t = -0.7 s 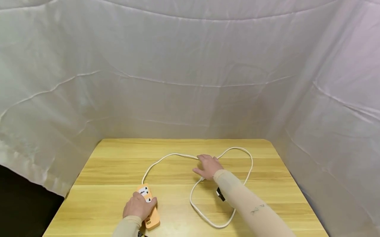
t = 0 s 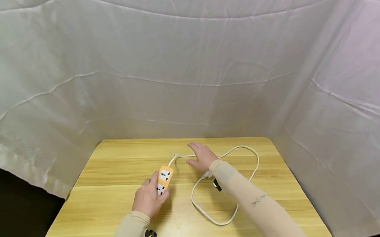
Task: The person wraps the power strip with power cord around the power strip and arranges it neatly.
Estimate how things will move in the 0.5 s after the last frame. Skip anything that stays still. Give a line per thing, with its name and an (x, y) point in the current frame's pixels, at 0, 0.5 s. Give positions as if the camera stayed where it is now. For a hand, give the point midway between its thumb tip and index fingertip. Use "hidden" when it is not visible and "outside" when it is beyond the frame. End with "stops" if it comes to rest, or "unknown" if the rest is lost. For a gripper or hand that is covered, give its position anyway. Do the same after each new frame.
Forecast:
orange power strip with white cord: (161, 188) (173, 182)
left hand: (165, 180) (177, 178)
right hand: (188, 153) (193, 162)

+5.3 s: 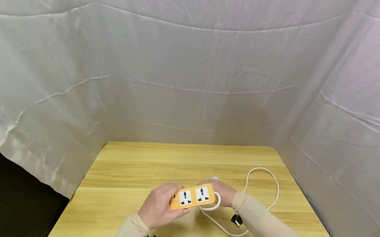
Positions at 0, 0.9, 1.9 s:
orange power strip with white cord: (189, 197) (195, 207) (192, 207)
left hand: (188, 199) (193, 208) (190, 210)

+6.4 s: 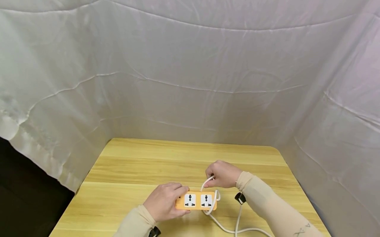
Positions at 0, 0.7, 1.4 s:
orange power strip with white cord: (194, 200) (192, 193) (188, 179)
left hand: (191, 202) (189, 194) (187, 183)
right hand: (210, 185) (208, 177) (206, 183)

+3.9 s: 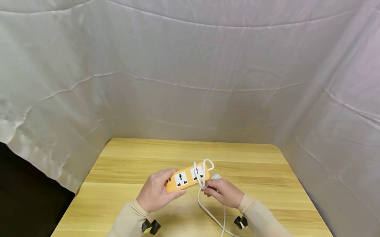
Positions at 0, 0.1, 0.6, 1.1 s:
orange power strip with white cord: (185, 178) (185, 179) (187, 182) (191, 189)
left hand: (185, 182) (185, 183) (187, 186) (190, 191)
right hand: (205, 191) (205, 191) (206, 185) (203, 183)

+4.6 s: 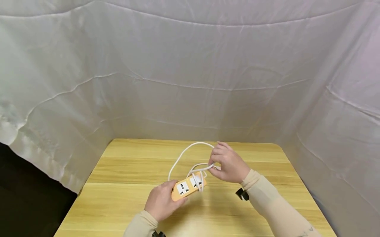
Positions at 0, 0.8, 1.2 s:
orange power strip with white cord: (186, 187) (182, 186) (176, 182)
left hand: (184, 191) (181, 190) (176, 185)
right hand: (211, 167) (218, 181) (219, 180)

